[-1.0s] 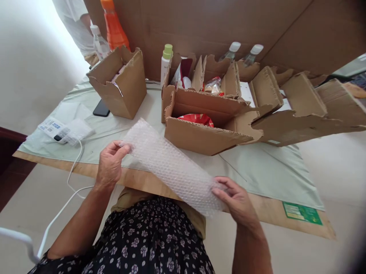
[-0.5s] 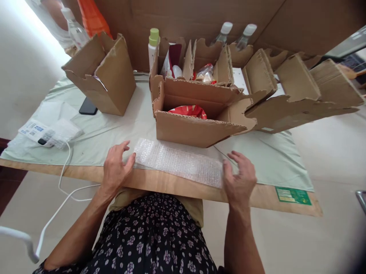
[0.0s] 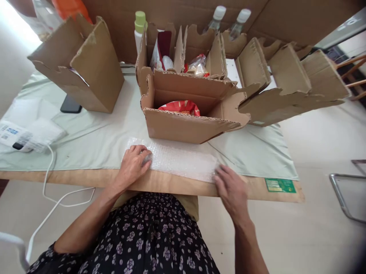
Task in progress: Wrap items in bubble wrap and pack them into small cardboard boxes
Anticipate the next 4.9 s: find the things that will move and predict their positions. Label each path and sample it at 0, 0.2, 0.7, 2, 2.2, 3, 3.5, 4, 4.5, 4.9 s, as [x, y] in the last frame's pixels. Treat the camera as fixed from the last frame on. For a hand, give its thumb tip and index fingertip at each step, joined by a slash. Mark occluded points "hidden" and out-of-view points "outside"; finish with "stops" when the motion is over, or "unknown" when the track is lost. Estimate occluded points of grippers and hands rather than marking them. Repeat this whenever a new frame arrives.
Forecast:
bubble wrap sheet: [174, 161] [173, 160] [168, 164] [138, 143] [139, 143] [137, 151] [140, 158] [143, 155] [160, 176] [226, 143]
left hand: [147, 159]/[150, 154] [137, 153]/[137, 146] [123, 154]/[124, 151] [129, 158]/[126, 144] [130, 158]/[123, 143] [123, 163]/[126, 155] [125, 169]/[128, 158] [124, 164]/[122, 154] [148, 181]/[157, 171] [160, 148]/[161, 123]
right hand: [213, 176]/[211, 169] [226, 172]/[224, 164] [201, 172]/[202, 172] [150, 168]/[143, 162] [151, 167]/[141, 163] [146, 169]/[140, 163] [142, 167]/[137, 161] [144, 160]/[141, 153] [157, 184]/[154, 164] [237, 144]/[239, 131]

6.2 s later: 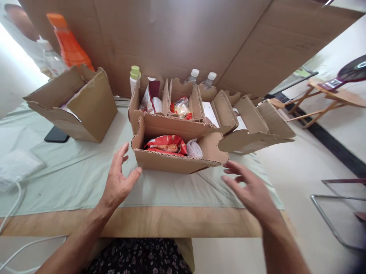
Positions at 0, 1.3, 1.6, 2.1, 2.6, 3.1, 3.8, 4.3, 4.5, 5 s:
cardboard box with red snack packets: [176, 148] [117, 163] [119, 164] [112, 155] [104, 146] [109, 119] [113, 104] stops
cardboard box with white and purple packs: [76, 105] [76, 105] [76, 105] [76, 105] [76, 105] [76, 105] [76, 105] [73, 102] [66, 105] [106, 168]
left hand: [139, 165]/[129, 142] [88, 162]/[76, 141] [91, 174]/[86, 159] unknown
right hand: [225, 172]/[226, 163] [141, 221]/[142, 196] [157, 189]/[162, 169] unknown

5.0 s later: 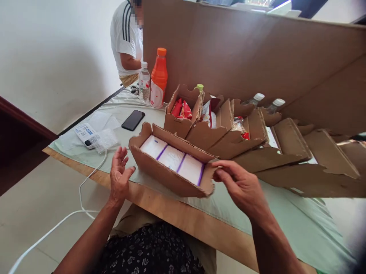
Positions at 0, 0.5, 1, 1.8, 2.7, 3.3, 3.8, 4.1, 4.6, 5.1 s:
cardboard box with white and purple packs: [172, 161] [197, 163] [223, 158] stops
bubble wrap sheet: [106, 140] [106, 140] [106, 140] [104, 136] [205, 211] [209, 207] [206, 203] [204, 203] [201, 203] [206, 206]
left hand: [133, 166]/[122, 148] [169, 172]/[164, 159] [168, 179]/[171, 169] [166, 185]/[171, 180] [200, 212]/[200, 204] [189, 191]/[192, 182] [193, 206]/[202, 197] [189, 212]/[192, 193] [190, 214]/[192, 194] [190, 214]/[193, 198]
right hand: [218, 171]/[212, 166] [209, 189]/[212, 181] [228, 202]/[228, 196] [123, 146]/[113, 142] [218, 242]/[214, 219] [240, 220]/[238, 211] [210, 209]/[204, 195] [221, 217]/[223, 204] [210, 210]/[209, 196] [225, 206]/[224, 201]

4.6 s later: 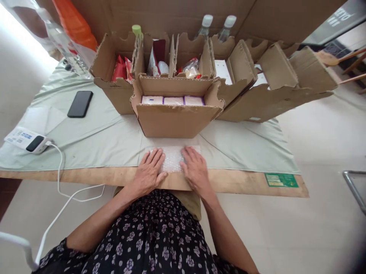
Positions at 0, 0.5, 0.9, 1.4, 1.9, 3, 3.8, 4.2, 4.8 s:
cardboard box with white and purple packs: [175, 108] [175, 108] [175, 108] [175, 108] [175, 108] [175, 108] [175, 108] [173, 111] [178, 127]
bubble wrap sheet: [173, 159] [177, 160] [179, 169] [179, 169] [210, 109] [180, 99] [175, 100] stops
left hand: [165, 171]/[164, 155] [164, 172]/[165, 158] [155, 160]/[159, 154] [153, 172]/[159, 164] [142, 113]/[152, 112] [158, 94]/[153, 103] [125, 101]/[118, 89] [157, 125]/[147, 111] [146, 149]/[128, 126]
right hand: [181, 161]/[180, 151] [193, 153]/[193, 150] [202, 163]/[204, 162] [200, 175]/[196, 170] [243, 122]/[241, 110] unknown

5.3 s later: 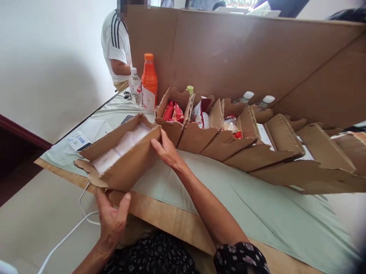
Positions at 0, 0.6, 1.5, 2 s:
cardboard box with white and purple packs: [123, 155] [131, 128] [146, 108] [146, 109]
left hand: [129, 190]/[108, 174] [146, 166]/[126, 149] [150, 132]/[128, 113] [151, 133]/[130, 116]
right hand: [152, 140]/[155, 126] [148, 155]/[147, 147] [150, 158]/[148, 148] [150, 158]/[147, 149]

